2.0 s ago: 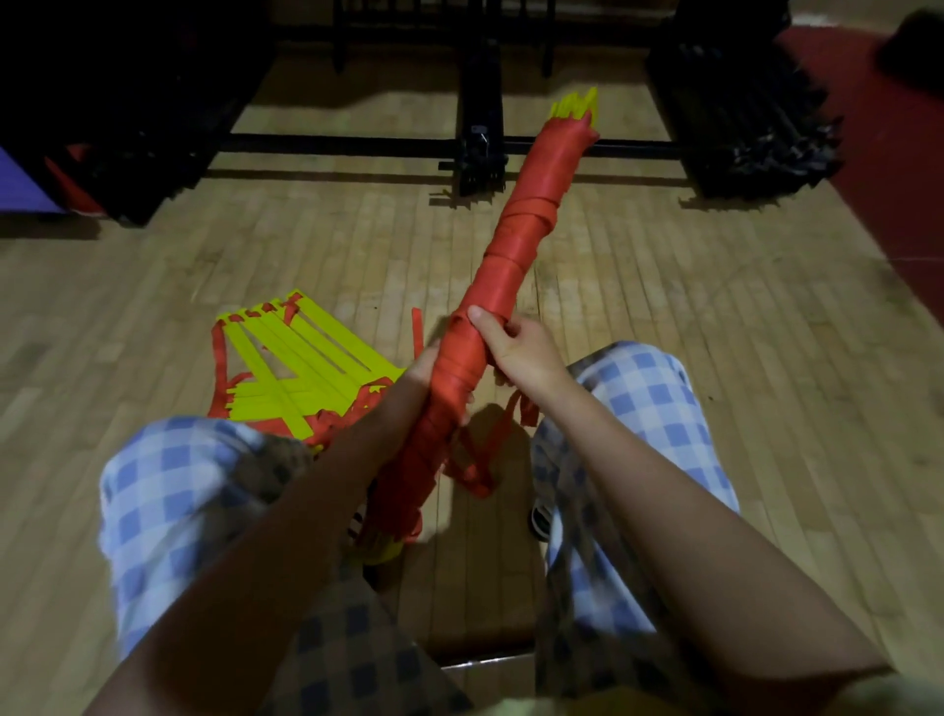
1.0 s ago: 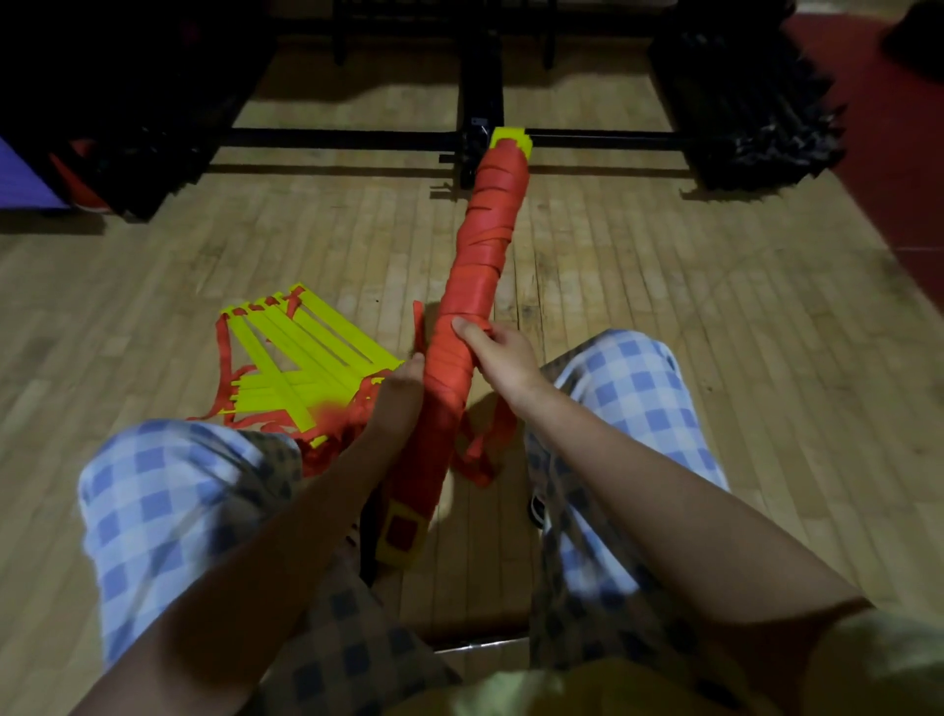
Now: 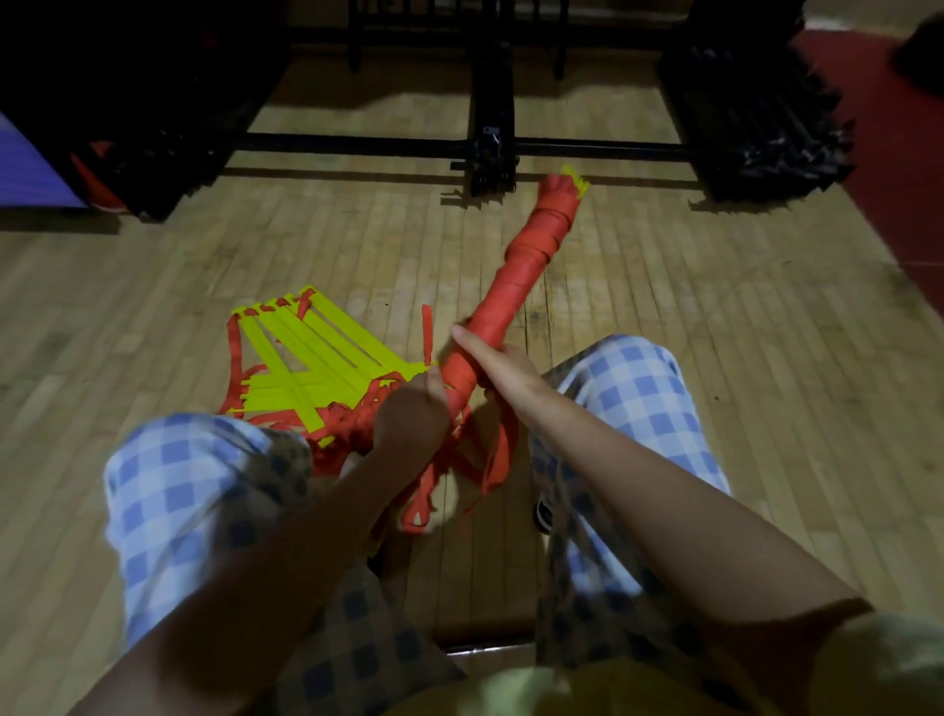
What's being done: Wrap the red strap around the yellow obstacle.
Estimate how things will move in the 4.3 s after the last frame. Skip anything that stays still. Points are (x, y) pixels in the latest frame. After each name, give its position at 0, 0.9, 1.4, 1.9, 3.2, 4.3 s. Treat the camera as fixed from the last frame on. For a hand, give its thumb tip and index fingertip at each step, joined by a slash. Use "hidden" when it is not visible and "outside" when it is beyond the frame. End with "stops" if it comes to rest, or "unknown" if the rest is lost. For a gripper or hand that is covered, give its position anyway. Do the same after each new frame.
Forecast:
yellow slat bundle fully wrapped in red strap: (470, 351) (469, 331) (472, 343) (435, 337) (460, 341) (409, 363)
left hand: (445, 383)/(451, 400) (418, 350)/(433, 401) unknown
right hand: (448, 329)/(457, 358) (464, 321)/(480, 365) (461, 333)/(464, 352) (436, 340)/(452, 383) (454, 334)/(456, 370) (431, 357)/(422, 374)

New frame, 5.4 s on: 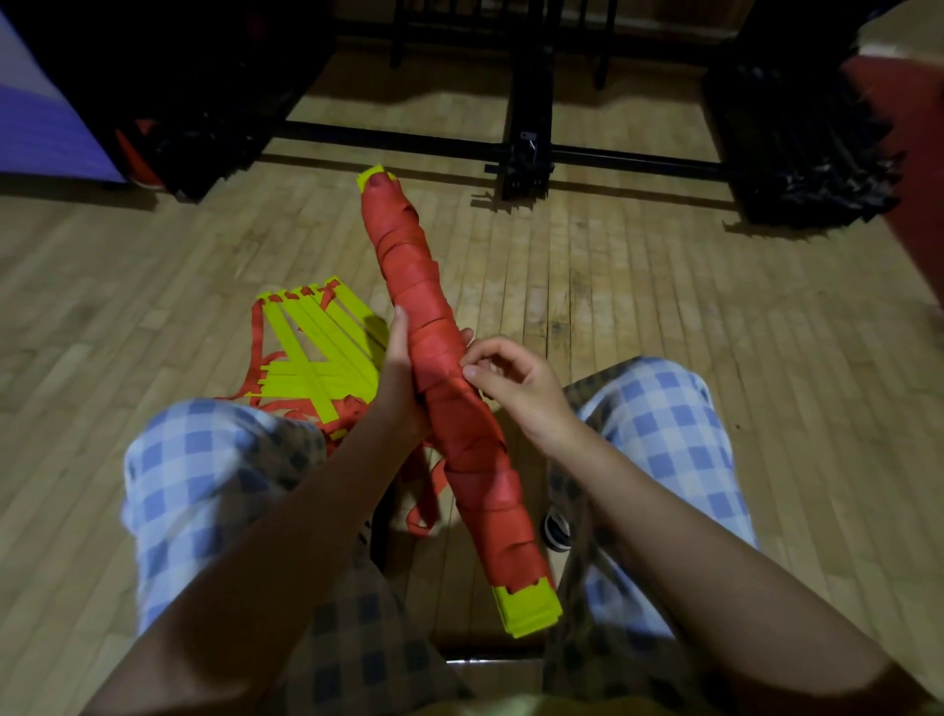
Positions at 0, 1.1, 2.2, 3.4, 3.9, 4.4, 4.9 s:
yellow slat bundle fully wrapped in red strap: (444, 376) (447, 370) (466, 368) (454, 384) (464, 388) (466, 383) (476, 385)
left hand: (406, 306)/(468, 335) (409, 306)/(462, 334) (457, 313)/(497, 333) (434, 314)/(472, 341) (458, 313)/(492, 344) (462, 308)/(490, 336) (442, 314)/(498, 332)
right hand: (461, 370)/(463, 366) (467, 365)/(475, 367) (488, 344)/(492, 344) (460, 386)/(466, 358) (474, 383)/(480, 380) (473, 380)/(485, 381) (473, 351)/(483, 319)

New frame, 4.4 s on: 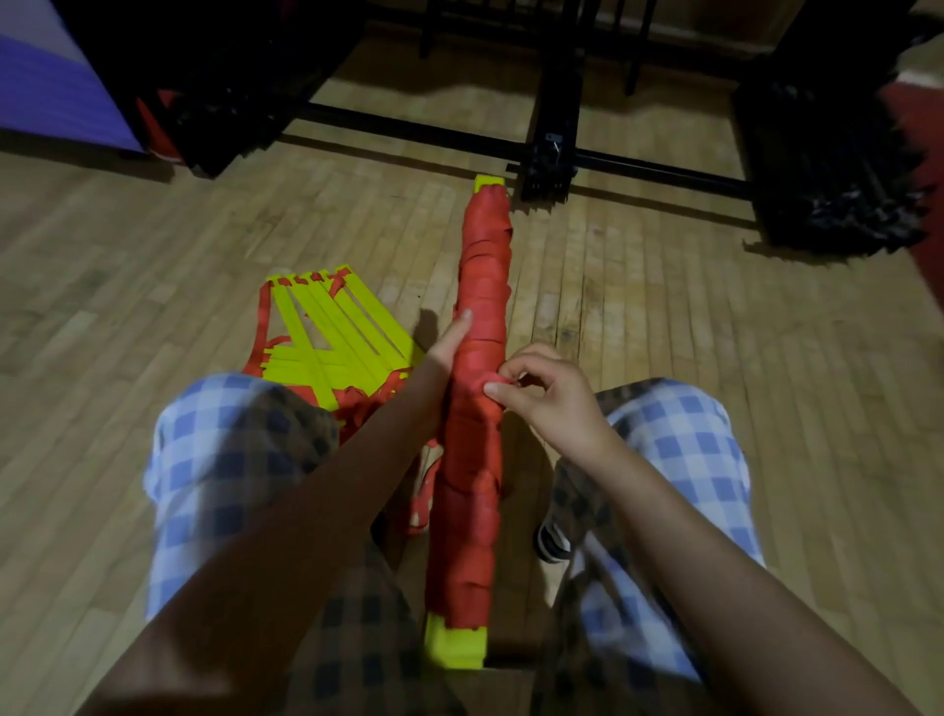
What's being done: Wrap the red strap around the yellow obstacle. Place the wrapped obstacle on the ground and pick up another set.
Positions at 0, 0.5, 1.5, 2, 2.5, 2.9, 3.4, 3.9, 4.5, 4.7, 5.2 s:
yellow slat bundle fully wrapped in red strap: (475, 391) (484, 394) (546, 298) (541, 385) (550, 378) stops
set of yellow slats with loose red straps: (330, 334) (330, 334) (330, 334) (330, 334) (330, 334) (349, 346) (348, 347) (358, 332) (391, 314) stops
left hand: (476, 314)/(503, 345) (456, 318)/(512, 341) (488, 302)/(491, 307) unknown
right hand: (482, 389)/(495, 391) (484, 359)/(497, 326) (535, 278)/(543, 292) (533, 376)/(550, 378) (442, 347)/(442, 345) (415, 398)/(421, 405) (418, 372)/(425, 358) (421, 353)/(429, 347) (420, 358)/(414, 349) (404, 366)/(402, 363) (365, 370)/(373, 369)

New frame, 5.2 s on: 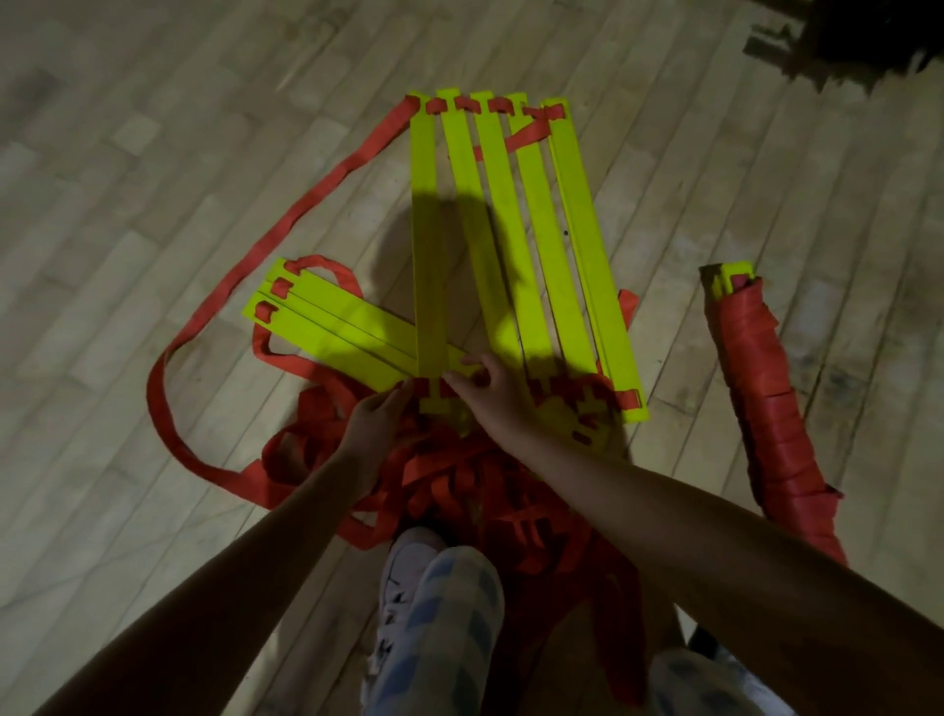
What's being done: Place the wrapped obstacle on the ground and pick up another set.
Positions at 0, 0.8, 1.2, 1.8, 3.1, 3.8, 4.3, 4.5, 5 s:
set of yellow slats with loose red straps: (509, 254) (512, 251) (509, 253) (505, 247) (528, 244) (806, 118) hidden hidden hidden
left hand: (410, 387)/(425, 393) (387, 402)/(413, 410) (391, 414)/(413, 420) (388, 392)/(383, 367) (490, 349)/(488, 347) (658, 244)/(721, 354) unknown
right hand: (444, 378)/(458, 374) (458, 369)/(481, 352) (443, 371)/(490, 331) (529, 391)/(542, 371) (589, 351)/(612, 332) outside unknown

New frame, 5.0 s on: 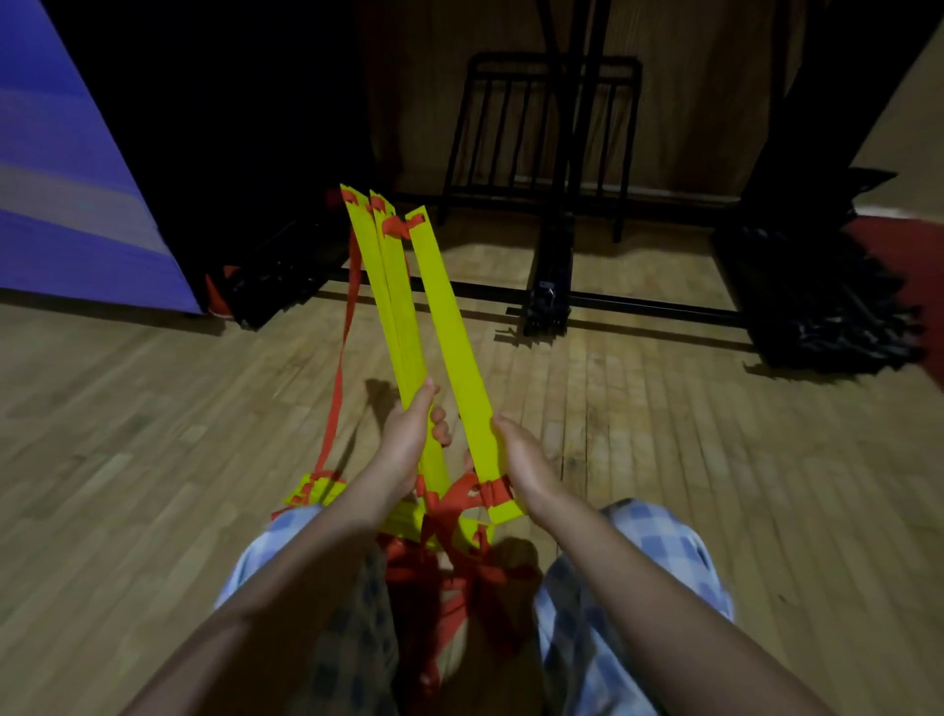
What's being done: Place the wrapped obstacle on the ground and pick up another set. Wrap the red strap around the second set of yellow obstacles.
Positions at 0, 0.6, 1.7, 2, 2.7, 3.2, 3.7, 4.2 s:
set of yellow slats with loose red straps: (423, 354) (387, 328) (324, 313) (335, 293) (364, 346) (404, 307) (446, 357) (482, 385)
left hand: (433, 381)/(443, 397) (397, 346)/(418, 362) (385, 352)/(385, 358) (381, 345)/(378, 358) (418, 359)/(424, 365) (431, 354)/(439, 359) (440, 428)/(439, 424) (477, 445)/(482, 443)
right hand: (485, 409)/(468, 423) (463, 425)/(444, 407) (461, 467)/(465, 471) (461, 493)/(482, 519) (544, 417)/(531, 447) (470, 447)/(511, 474) (524, 453)/(535, 463) (531, 410)/(535, 424)

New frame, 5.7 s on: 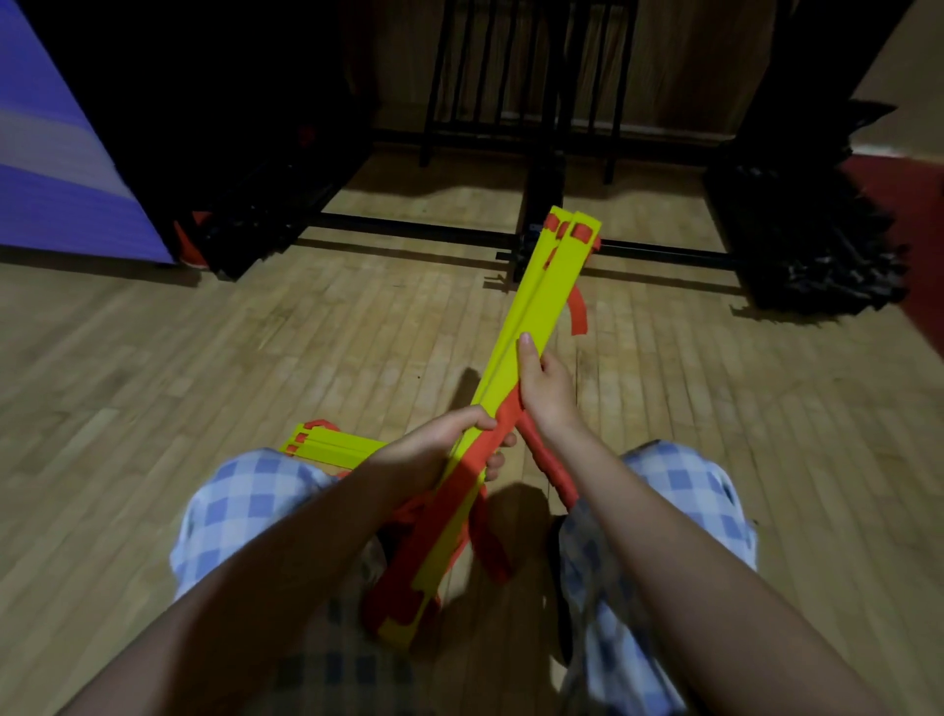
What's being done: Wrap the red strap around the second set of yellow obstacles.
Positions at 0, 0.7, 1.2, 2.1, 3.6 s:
set of yellow slats with loose red straps: (491, 406) (482, 422) (476, 424) (479, 399) (457, 384)
left hand: (501, 428)/(508, 445) (494, 421)/(505, 446) (489, 427)/(497, 449) (499, 374)/(513, 397) (468, 338)/(488, 356)
right hand: (525, 334)/(508, 363) (577, 319)/(568, 338) (550, 347)/(548, 362) (580, 306)/(550, 318) (516, 290)/(504, 305)

